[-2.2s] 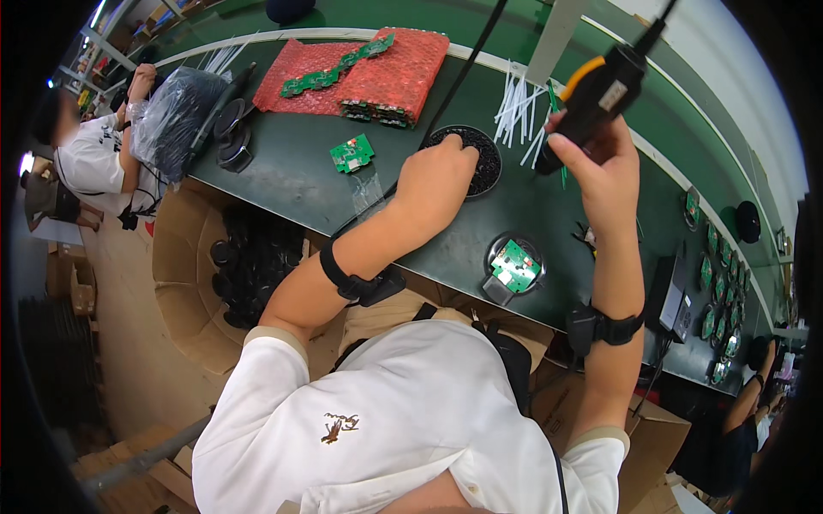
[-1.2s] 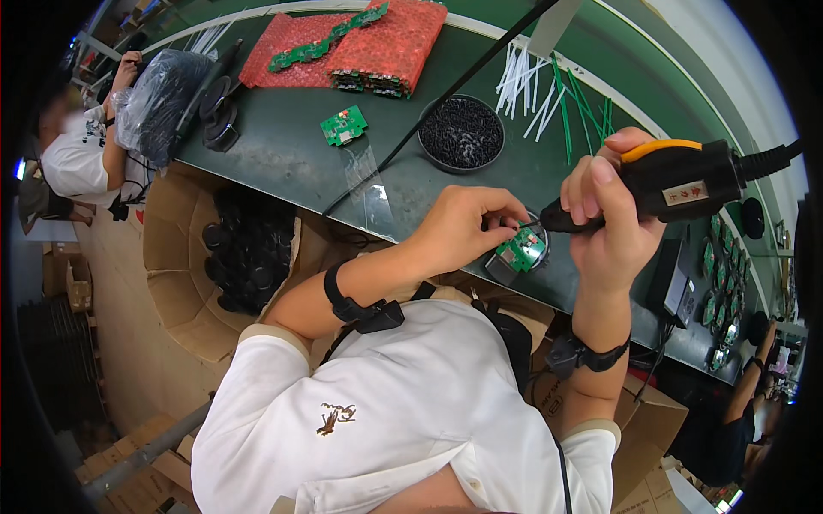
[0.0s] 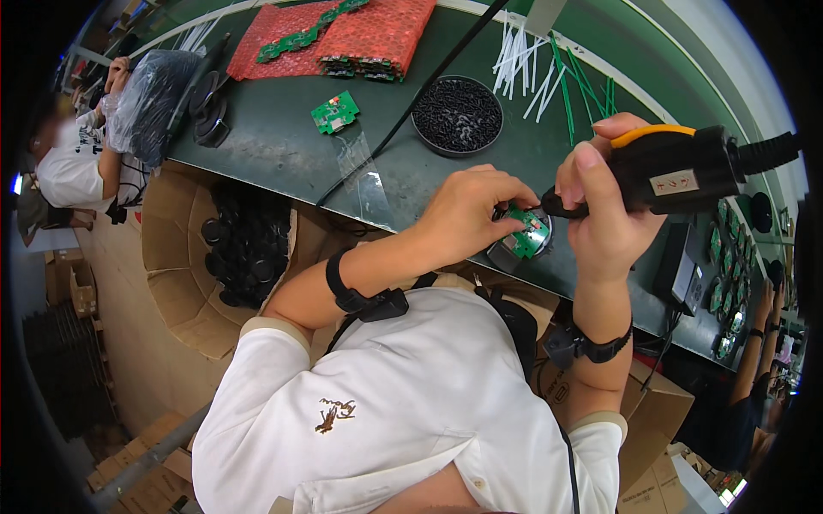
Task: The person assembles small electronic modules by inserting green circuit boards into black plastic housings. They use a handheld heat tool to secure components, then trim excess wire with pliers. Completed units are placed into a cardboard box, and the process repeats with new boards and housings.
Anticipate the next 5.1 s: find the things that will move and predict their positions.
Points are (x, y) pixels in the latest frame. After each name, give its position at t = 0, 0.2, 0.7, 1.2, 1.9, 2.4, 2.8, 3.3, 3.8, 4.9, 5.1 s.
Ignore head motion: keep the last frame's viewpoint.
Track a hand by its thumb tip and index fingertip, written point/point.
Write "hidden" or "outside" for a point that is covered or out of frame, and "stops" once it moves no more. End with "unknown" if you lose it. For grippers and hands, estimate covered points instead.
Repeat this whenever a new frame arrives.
black and orange electric screwdriver: (653, 173) (649, 175) (648, 178) (644, 182) (630, 149) (566, 50) stops
black housing with fitted green circuit board: (525, 231) (525, 233) (524, 232) (524, 232) (524, 233) (531, 234) (687, 268) (710, 333) hidden hidden hidden
yellow and black cutting pliers: (607, 208) (607, 208) (607, 208) (607, 208) (607, 208) (607, 208) (607, 208) (607, 208) (607, 208) (645, 228) (667, 234)
left hand: (520, 227)/(531, 201) (519, 231)/(530, 201) (519, 230)/(529, 200) (519, 230)/(528, 199) (516, 227)/(527, 194) (508, 239)/(531, 201) (500, 227)/(517, 210) (485, 225)/(498, 217) (506, 236)/(514, 227) outside outside
right hand: (577, 147)/(600, 123) (571, 150)/(595, 126) (567, 153)/(591, 129) (561, 160)/(586, 144) (572, 147)/(594, 110) (540, 251)/(561, 225) (684, 290)/(696, 281) (708, 343)/(705, 346) (719, 362)/(710, 364) (637, 250)/(642, 245) (658, 261)/(657, 253)

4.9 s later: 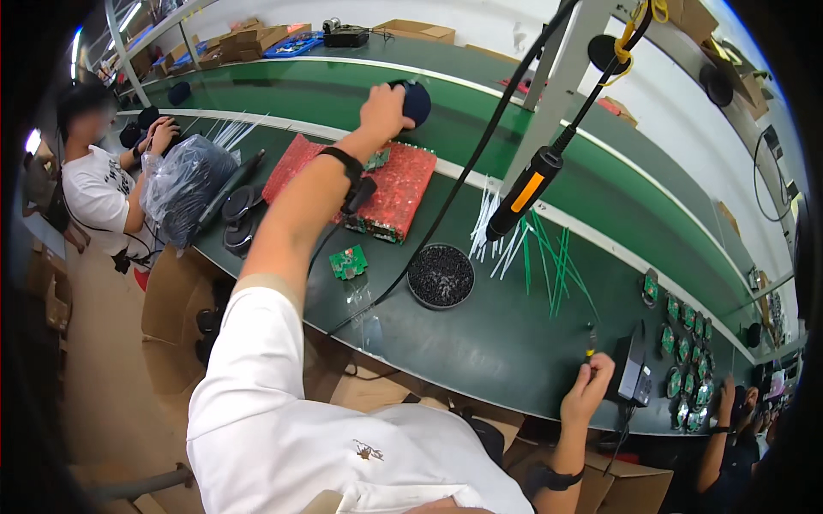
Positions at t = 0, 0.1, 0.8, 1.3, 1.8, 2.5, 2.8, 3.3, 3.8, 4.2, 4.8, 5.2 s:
dark blue round speaker shell: (409, 104) (388, 90) (479, 348) (470, 346) (475, 347) (484, 351) (500, 352) (639, 208) (636, 228) (629, 259) stops
yellow and black cutting pliers: (590, 350) (609, 350) (585, 390) (527, 390) (526, 387) (576, 356) stops
white zip tie: hidden hidden (543, 333) (571, 380) (573, 381) hidden hidden hidden hidden hidden hidden hidden
green circuit board: hidden hidden hidden hidden hidden hidden hidden hidden (324, 186) (334, 179) (448, 315) (431, 302)
green circuit board: hidden hidden hidden hidden hidden hidden hidden hidden (298, 189) (338, 231) (415, 308) (407, 293)
left hand: (409, 122)/(398, 95) (392, 113)/(369, 85) (467, 404)/(490, 364) (500, 391)/(531, 364) (525, 374)/(525, 363) (437, 210)/(431, 212) (447, 209)/(447, 196) (383, 320)/(391, 305) (313, 224)/(312, 212) (317, 195)/(314, 170) (414, 325)/(418, 299) (402, 295)/(399, 285)
right hand: (586, 367)/(590, 363) (605, 372)/(603, 366) (569, 400)/(571, 381) (516, 401)/(529, 385) (515, 387)/(527, 378) (495, 411)/(508, 378) (498, 400)/(520, 375) (638, 227)/(656, 217) (626, 221)/(635, 206) (585, 350)/(588, 330) (434, 315)/(441, 301) (422, 299)/(434, 293)

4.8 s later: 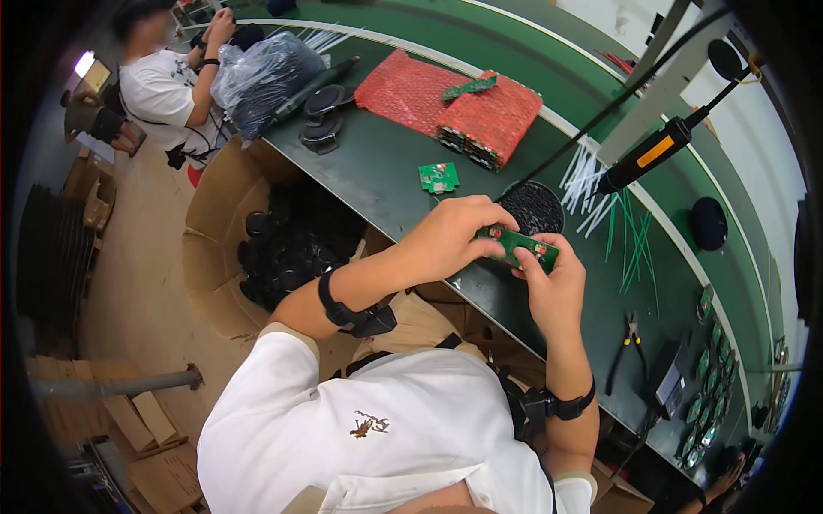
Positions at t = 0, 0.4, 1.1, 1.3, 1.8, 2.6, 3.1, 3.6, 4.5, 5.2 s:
green circuit board: (536, 254) (522, 236) (540, 247) (548, 270) (601, 347) (595, 319) (558, 314) (567, 305) hidden hidden
green circuit board: (502, 239) (496, 222) (480, 210) (459, 175) stops
round black plastic housing: (325, 99) (325, 99) (325, 99) (325, 99) (313, 80) (565, 310) (564, 307) (565, 309) (571, 312) (567, 317)
left hand: (498, 257)/(509, 229) (490, 223)/(490, 212) (478, 208)/(484, 201) (455, 154)/(449, 141) (308, 73)/(306, 74) (526, 340)/(555, 290) (528, 348)/(559, 296) (538, 329)/(560, 302) (556, 315)/(569, 299) (550, 319)/(565, 304)
right hand: (517, 252)/(527, 240) (511, 232)/(524, 229) (533, 241)/(534, 239) (541, 266)/(546, 252) (598, 345)/(609, 333) (600, 326)/(609, 313) (559, 320)/(572, 308) (557, 336)/(571, 311) (567, 324)/(578, 308) (564, 328)/(574, 313)

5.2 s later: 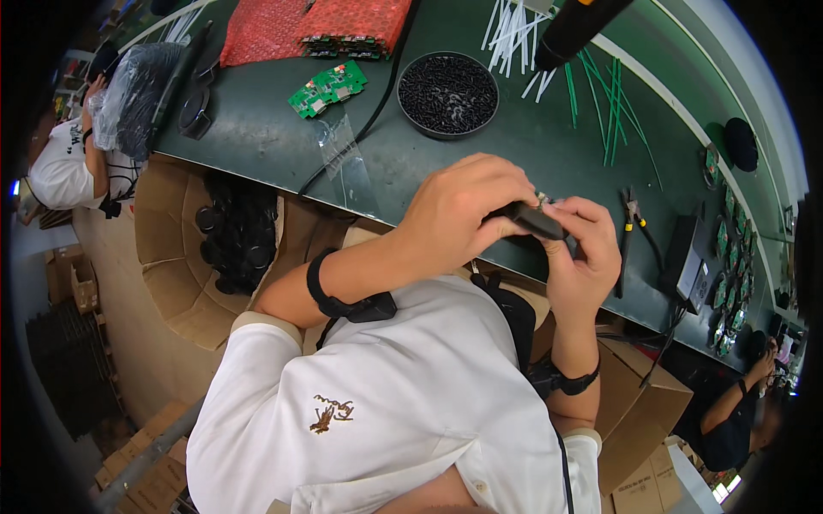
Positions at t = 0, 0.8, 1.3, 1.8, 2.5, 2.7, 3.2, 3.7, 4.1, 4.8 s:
black and orange electric screwdriver: (576, 26) (576, 26) (576, 26) (576, 26) outside (616, 42) (683, 153) (693, 195) (689, 205) (661, 183)
round black plastic housing: (534, 220) (514, 219) (514, 220) (521, 222) (516, 226) stops
left hand: (515, 222)/(529, 198) (493, 284)/(507, 233) (491, 281)/(506, 215) (490, 278)/(508, 216) (446, 101)/(443, 99) (448, 100)/(442, 94) (497, 184)/(499, 175) (501, 206)/(512, 192) (510, 212)/(521, 193) (513, 218)/(529, 181)
right hand: (540, 228)/(546, 208) (523, 238)/(528, 212) (526, 238)/(530, 210) (604, 222)/(615, 196) (545, 6)/outside (554, 37)/outside (618, 115)/(611, 97) (642, 136)/(638, 110) (634, 144)/(638, 120) (584, 133)/(600, 126)

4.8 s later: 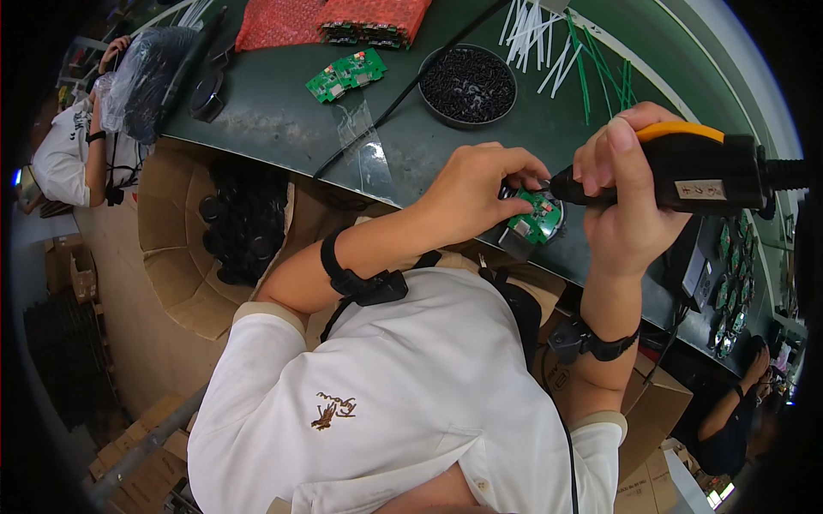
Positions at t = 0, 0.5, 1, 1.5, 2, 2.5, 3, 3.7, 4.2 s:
black and orange electric screwdriver: (675, 172) (675, 165) (673, 166) (671, 183) (685, 117) (639, 15) stops
green circuit board: (536, 216) (536, 215) (536, 214) (536, 215) (534, 214) (544, 235) hidden hidden hidden
round black plastic housing: (535, 218) (535, 217) (535, 216) (535, 218) (534, 216) (546, 230) (571, 221) (699, 231) (744, 191)
left hand: (527, 209)/(544, 173) (527, 209)/(546, 173) (531, 214)/(543, 177) (531, 216)/(541, 182) (515, 240)/(543, 186) (507, 246)/(549, 206) (541, 234)/(549, 209) (480, 197)/(495, 178) (484, 198)/(495, 188)
right hand: (606, 123)/(619, 117) (605, 116)/(620, 110) (601, 115)/(617, 109) (610, 125)/(619, 131) (633, 103)/(642, 58) (574, 258)/(579, 222) (585, 244)/(594, 227) (705, 262)/(710, 257) (748, 205)/(750, 206)

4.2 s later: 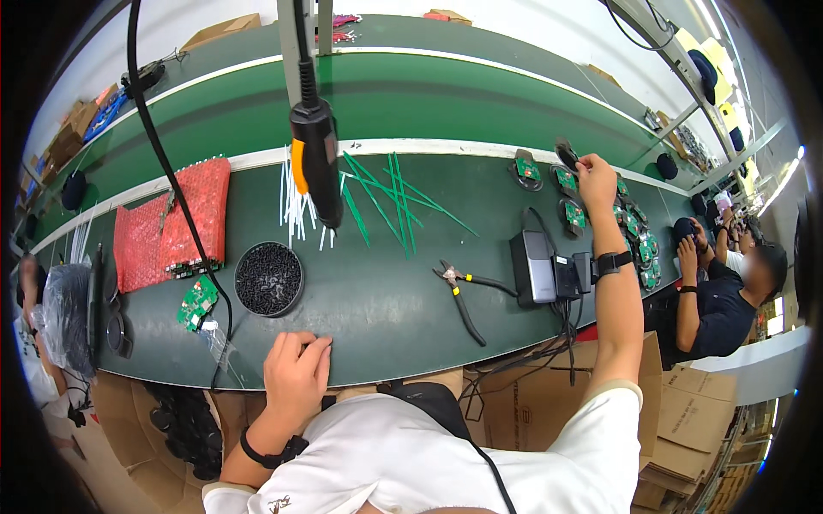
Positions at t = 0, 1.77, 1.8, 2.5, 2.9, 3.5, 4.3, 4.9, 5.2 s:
green circuit board: (193, 314) (193, 314) (193, 314) (193, 314) (207, 290) (177, 319) (346, 359) (395, 298) (364, 338)
round black plastic housing: (118, 334) (116, 331) (117, 329) (221, 340) (220, 369) (241, 316) (342, 327) (364, 336) (360, 347)
left hand: (325, 351)/(326, 342) (133, 324)/(113, 322) (132, 330)/(111, 329) (209, 313)/(197, 297) (209, 282)/(203, 273) (187, 322)/(185, 303) (341, 354)/(349, 333) (376, 369)/(353, 313) (368, 379)/(347, 317)
right hand: (579, 164)/(583, 161) (461, 323)/(458, 320) (453, 324)/(451, 320) (246, 357)/(227, 327) (251, 377)/(228, 337) (273, 297)/(257, 305) (383, 340)/(376, 322) (412, 297)/(416, 273) (384, 332)/(380, 311)

